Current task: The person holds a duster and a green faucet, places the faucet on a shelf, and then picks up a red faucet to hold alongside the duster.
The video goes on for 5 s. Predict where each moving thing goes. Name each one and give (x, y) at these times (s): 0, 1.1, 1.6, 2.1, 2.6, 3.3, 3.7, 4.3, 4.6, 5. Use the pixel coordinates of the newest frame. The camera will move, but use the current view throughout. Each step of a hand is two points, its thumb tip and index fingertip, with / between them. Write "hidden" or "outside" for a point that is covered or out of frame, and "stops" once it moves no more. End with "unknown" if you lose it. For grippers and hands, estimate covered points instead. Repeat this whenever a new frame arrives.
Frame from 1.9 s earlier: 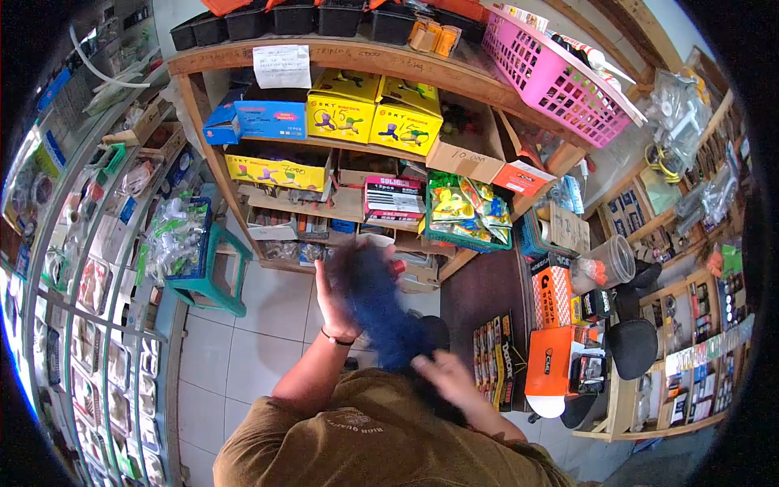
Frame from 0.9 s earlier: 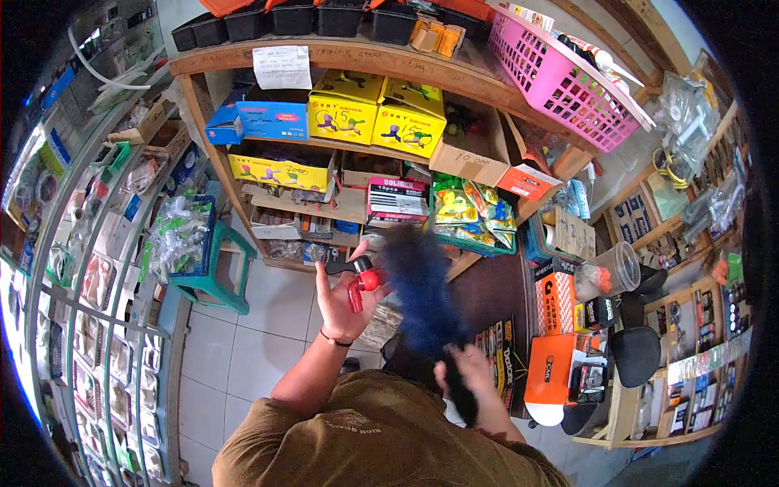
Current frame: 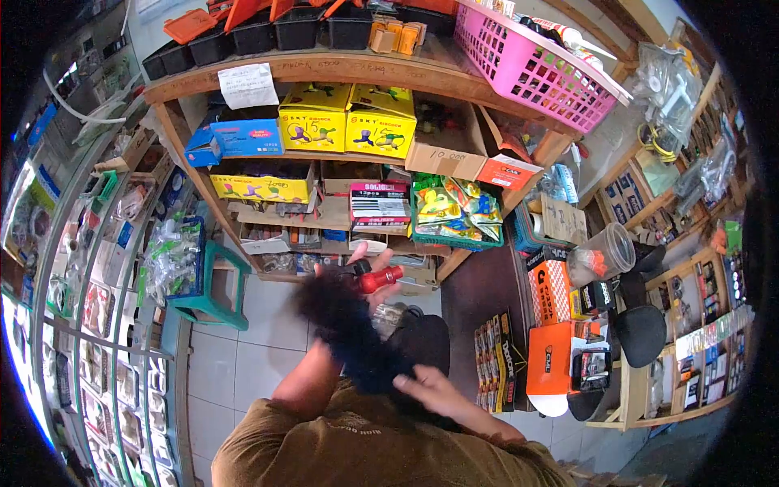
blue and black feather duster: (368, 356) (426, 305) (420, 305) (409, 310) (400, 317) (430, 301) (380, 327) (397, 307) (438, 291) (382, 314)
red faucet with black handle: (369, 280) (343, 280) (346, 282) (340, 284) (340, 283) (337, 287) (339, 284) (341, 278) (330, 280) (323, 285)
left hand: (317, 264)/(372, 245) (293, 265)/(343, 242) (295, 268)/(349, 245) (283, 277)/(330, 251) (284, 272)/(335, 244) (284, 278)/(332, 250) (279, 279)/(322, 250) (286, 271)/(333, 245) (280, 271)/(326, 243) (275, 276)/(310, 247)
right hand: (397, 382)/(394, 383) (440, 333)/(437, 337) (434, 334)/(429, 345) (428, 338)/(423, 344) (419, 349)/(417, 355) (437, 339)/(439, 349) (411, 351)/(404, 354) (417, 336)/(409, 348) (447, 323)/(438, 321) (408, 340)/(404, 352)

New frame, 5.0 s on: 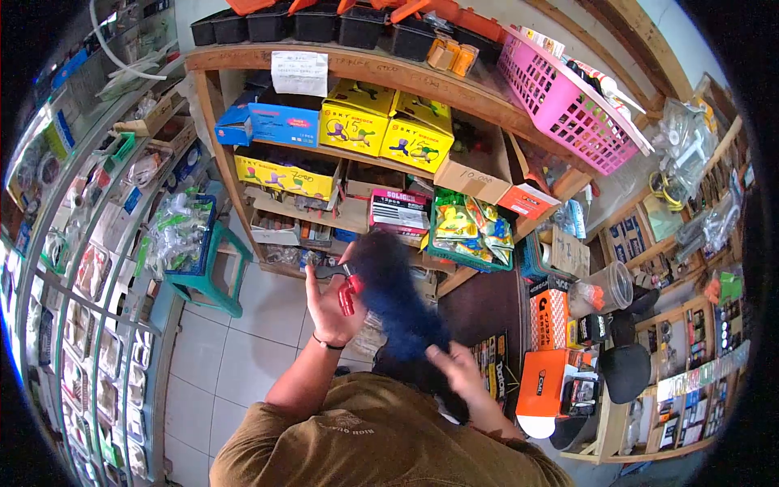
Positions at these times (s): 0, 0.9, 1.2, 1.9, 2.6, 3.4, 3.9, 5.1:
blue and black feather duster: (408, 319) (408, 320) (398, 327) (414, 317) (399, 325) (439, 305) (418, 309) (395, 331)
red faucet with black handle: (353, 284) (360, 283) (362, 279) (366, 272) (385, 266) (379, 269) (366, 273) (381, 273)
left hand: (303, 268)/(346, 244) (317, 249)/(370, 229) (322, 251)/(378, 228) (321, 250)/(372, 232) (335, 250)/(385, 232) (328, 250)/(380, 231) (318, 256)/(366, 237) (324, 260)/(372, 245)
right hand: (431, 346)/(422, 357) (432, 356)/(433, 366) (421, 362)/(422, 372) (437, 349)/(431, 357) (430, 355)/(429, 365) (459, 338)/(452, 343) (430, 347)/(437, 364) (422, 360)/(414, 368)

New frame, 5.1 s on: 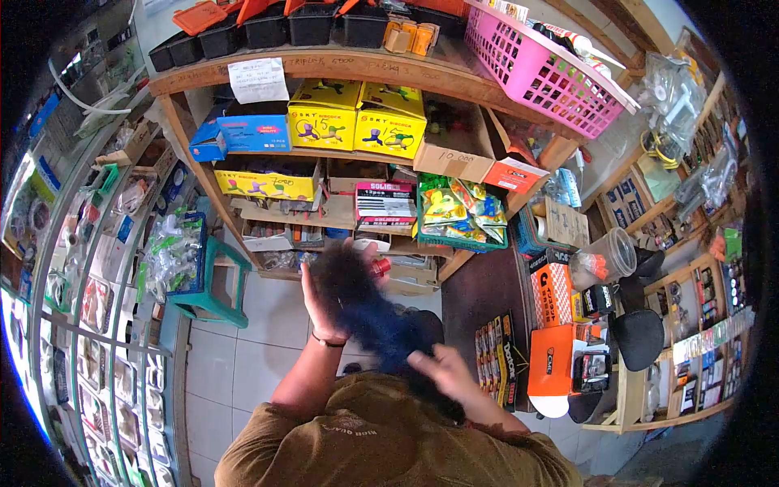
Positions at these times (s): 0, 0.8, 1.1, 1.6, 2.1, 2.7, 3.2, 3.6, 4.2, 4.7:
blue and black feather duster: (380, 329) (363, 348) (393, 317) (414, 303) (402, 316) (374, 345) (407, 321) (465, 293) (429, 312) (434, 323)
red faucet with black handle: (360, 270) (349, 272) (346, 287) (357, 273) (347, 282) (365, 281) (353, 291) (350, 281) (375, 281) (374, 298)
left hand: (301, 265)/(348, 243) (300, 261)/(348, 239) (307, 258)/(351, 239) (307, 261)/(350, 240) (304, 270)/(344, 253) (309, 271)/(357, 249) (304, 275)/(354, 250) (302, 271)/(347, 246) (322, 272)/(366, 257) (325, 285)/(375, 259)
right hand: (410, 357)/(404, 365) (399, 372)/(394, 371) (412, 352)/(414, 358) (429, 329)/(418, 333) (425, 344)/(419, 347) (405, 375)/(402, 376) (423, 356)/(416, 363) (471, 330)/(460, 328) (448, 346)/(436, 354) (458, 356)/(447, 353)

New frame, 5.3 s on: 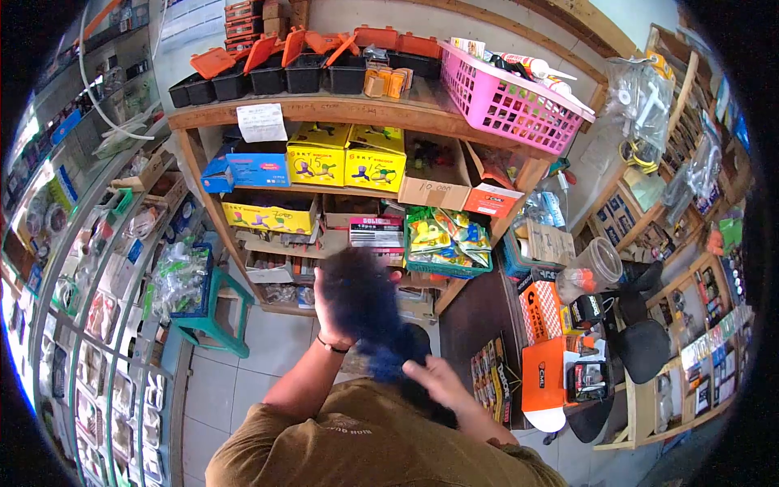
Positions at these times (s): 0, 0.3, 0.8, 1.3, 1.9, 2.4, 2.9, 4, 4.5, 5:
blue and black feather duster: (385, 338) (360, 340) (387, 305) (387, 302) (392, 300) (394, 303) (376, 323) (382, 311) (368, 313) (365, 318)
red faucet with black handle: (357, 285) (359, 276) (341, 282) (341, 279) (340, 303) (333, 319) hidden (328, 288) (315, 293) (319, 293)
left hand: (315, 267)/(362, 249) (316, 258)/(360, 245) (296, 268)/(340, 256) (305, 264)/(344, 252) (312, 279)/(352, 275) (322, 293)/(348, 307) (341, 302)/(348, 309) (311, 282)/(323, 271) (282, 280)/(309, 274) (288, 275)/(317, 269)
right hand: (407, 365)/(403, 368) (389, 366)/(391, 372) (393, 338)/(394, 343) (398, 331)/(395, 329) (405, 330)/(398, 330) (409, 332)/(404, 330) (394, 349)/(388, 347) (394, 343)/(391, 346) (373, 348)/(371, 355) (371, 352)/(368, 359)

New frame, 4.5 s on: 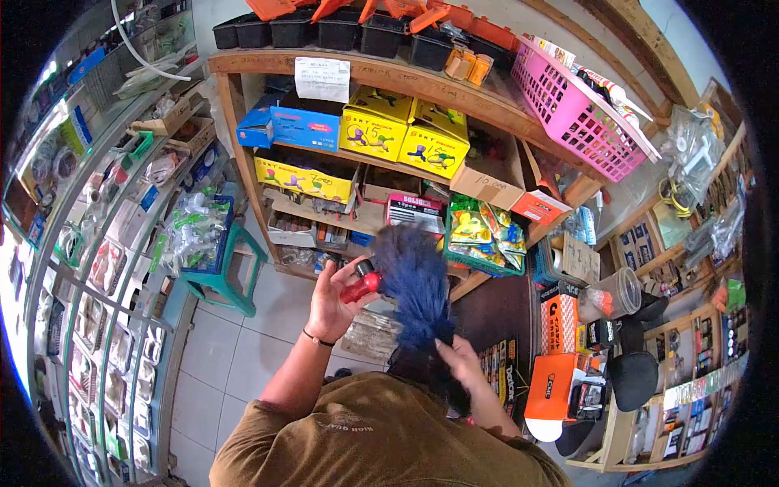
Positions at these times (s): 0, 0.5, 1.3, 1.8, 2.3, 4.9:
blue and black feather duster: (422, 312) (419, 316) (410, 331) (390, 341) (412, 324) (429, 325)
red faucet with black handle: (368, 281) (369, 281) (407, 281) (399, 279) (365, 284) (377, 291)
left hand: (333, 263)/(363, 259) (338, 257)/(370, 254) (367, 262)/(391, 258) (361, 256)/(394, 254) (344, 262)/(381, 262) (369, 265)/(400, 266)
right hand: (425, 349)/(417, 354) (423, 354)/(414, 358) (424, 367)/(415, 365) (420, 368)/(412, 367) (427, 360)/(417, 359) (441, 360)/(430, 351)

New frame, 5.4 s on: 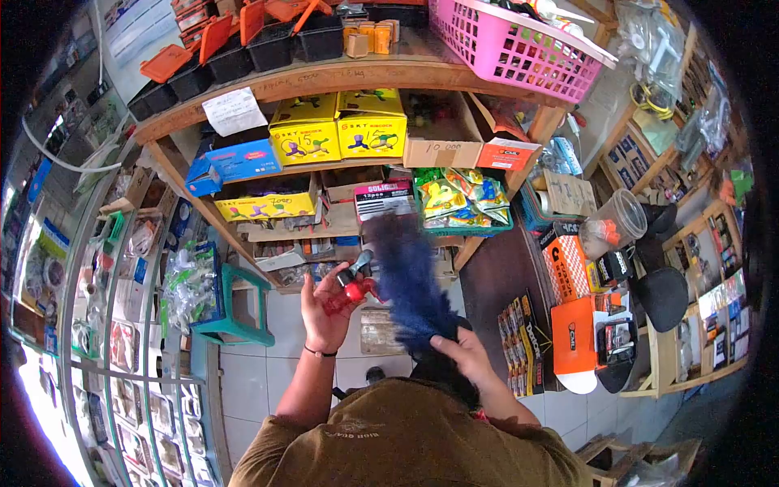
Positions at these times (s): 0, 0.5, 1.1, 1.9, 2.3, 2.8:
blue and black feather duster: (419, 307) (379, 324) (394, 319) (381, 333) (434, 282) (392, 322)
red faucet with black handle: (353, 290) (347, 293) (340, 296) (342, 290) (343, 287) (330, 293)
left hand: (309, 270)/(348, 262) (297, 272)/(330, 257) (306, 273)/(345, 263) (311, 286)/(341, 268) (290, 275)/(332, 260) (325, 273)/(345, 258)
right hand: (435, 335)/(423, 338) (405, 353)/(399, 354) (420, 350)/(412, 348) (413, 358)/(404, 360) (446, 321)/(434, 322) (421, 357)/(412, 357)

